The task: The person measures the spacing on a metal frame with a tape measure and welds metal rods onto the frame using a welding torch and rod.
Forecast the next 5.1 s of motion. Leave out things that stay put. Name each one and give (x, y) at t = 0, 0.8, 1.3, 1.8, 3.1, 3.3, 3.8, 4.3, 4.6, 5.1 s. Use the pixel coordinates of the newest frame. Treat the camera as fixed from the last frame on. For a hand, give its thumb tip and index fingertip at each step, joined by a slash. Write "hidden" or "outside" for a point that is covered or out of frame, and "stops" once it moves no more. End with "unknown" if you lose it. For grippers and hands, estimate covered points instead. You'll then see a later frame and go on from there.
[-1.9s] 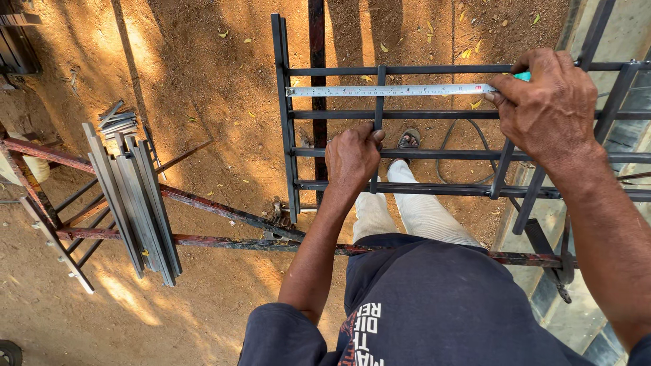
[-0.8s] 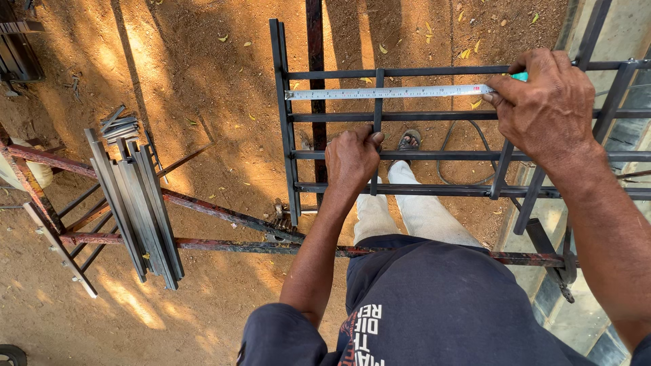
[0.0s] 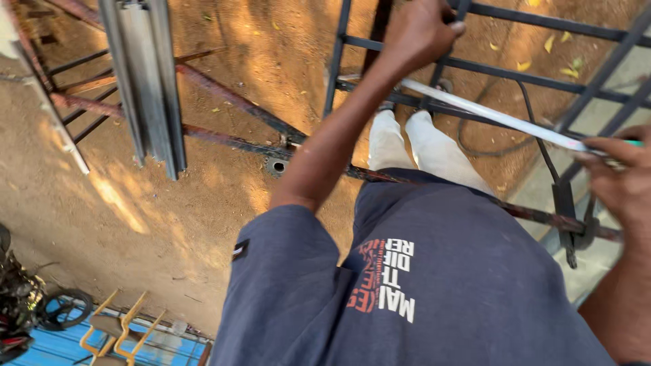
white and green tape measure: (626, 153) (567, 126) (568, 128) (569, 128) outside outside outside (613, 148) (625, 148) (627, 147)
left hand: (464, 25)/(452, 10) (461, 29)/(446, 22) (457, 34)/(445, 26) (456, 35)/(445, 30) (463, 40)/(452, 35) (463, 42)/(450, 36) (465, 38)/(452, 32) (453, 37)/(442, 38) stops
right hand: (583, 158)/(591, 150) (529, 137)/(536, 129) (527, 135)/(536, 128) (528, 137)/(539, 129) (640, 15)/outside (635, 10)/outside outside (612, 139)/(637, 124) (641, 139)/outside (622, 139)/(641, 140)

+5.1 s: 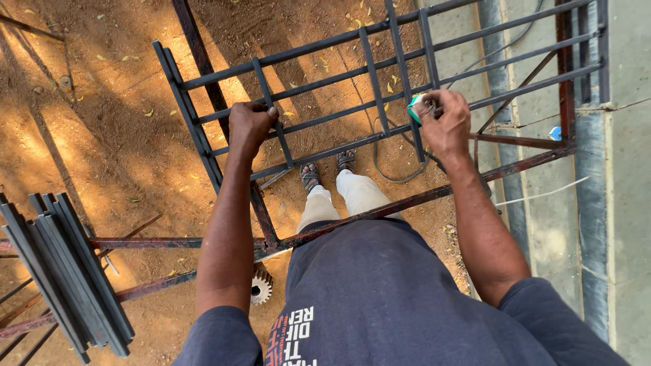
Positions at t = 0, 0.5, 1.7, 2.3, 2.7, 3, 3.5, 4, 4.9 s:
white and green tape measure: (421, 109) (420, 100) (428, 96) stops
black welding electrode holder with rod: (452, 171) (452, 171) (452, 171) (525, 232) (456, 223) (449, 241) (443, 248) stops
left hand: (275, 112)/(272, 114) (275, 111)/(271, 114) (275, 106)/(272, 112) (274, 106)/(274, 112) (276, 108)/(273, 112) (238, 75)/(242, 85) (255, 47)/(256, 54) (262, 52)/(258, 55) (258, 52)/(261, 57)
right hand: (417, 107)/(428, 101) (410, 111)/(428, 87) (492, 166)/(474, 174) (531, 215)/(553, 204) (446, 215)/(471, 190) (433, 231)/(459, 212) (424, 240)/(453, 224) (423, 241)/(454, 224) (417, 239)/(448, 220)

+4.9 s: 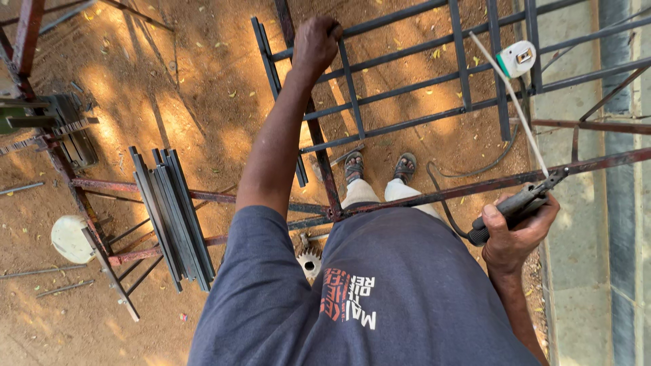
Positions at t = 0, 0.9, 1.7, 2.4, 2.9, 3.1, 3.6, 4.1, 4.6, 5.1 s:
black welding electrode holder with rod: (517, 208) (443, 157) (425, 142) (425, 138) (420, 136) (418, 134) (414, 137) (408, 140) (404, 140) (396, 142)
left hand: (340, 22)/(342, 28) (364, 89)/(349, 77) (360, 94)/(356, 91) (360, 89)/(355, 95) (355, 94)/(353, 98) (353, 96)/(352, 95) (352, 92)/(351, 96) (349, 95)/(348, 98) (344, 99)/(343, 102) (341, 100)/(340, 102)
right hand: (490, 209)/(529, 193) (402, 177)/(452, 128) (390, 165)/(437, 111) (391, 162)/(437, 106) (383, 157)/(426, 108) (383, 156)/(426, 106) (379, 158)/(420, 110) (376, 162)/(414, 116) (371, 160)/(408, 114) (364, 160)/(401, 117)

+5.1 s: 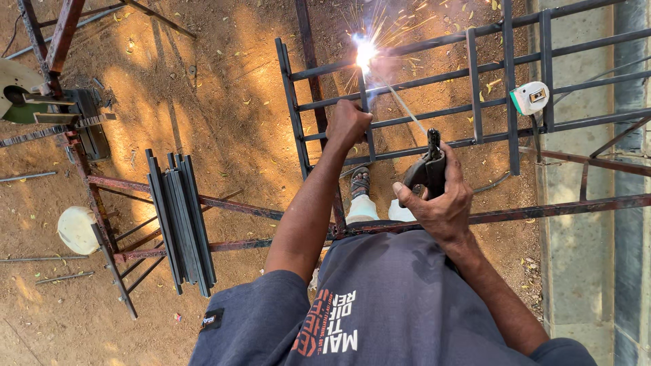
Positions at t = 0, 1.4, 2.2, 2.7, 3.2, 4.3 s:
black welding electrode holder with rod: (431, 169) (387, 281) (345, 281) stops
left hand: (367, 117)/(366, 119) (355, 107)/(353, 103) (355, 105)/(355, 101) (354, 107)/(352, 96) (354, 102)/(354, 101) (353, 97)/(351, 102)
right hand: (395, 186)/(439, 143) (364, 288)/(395, 268) (333, 288)/(348, 268) stops

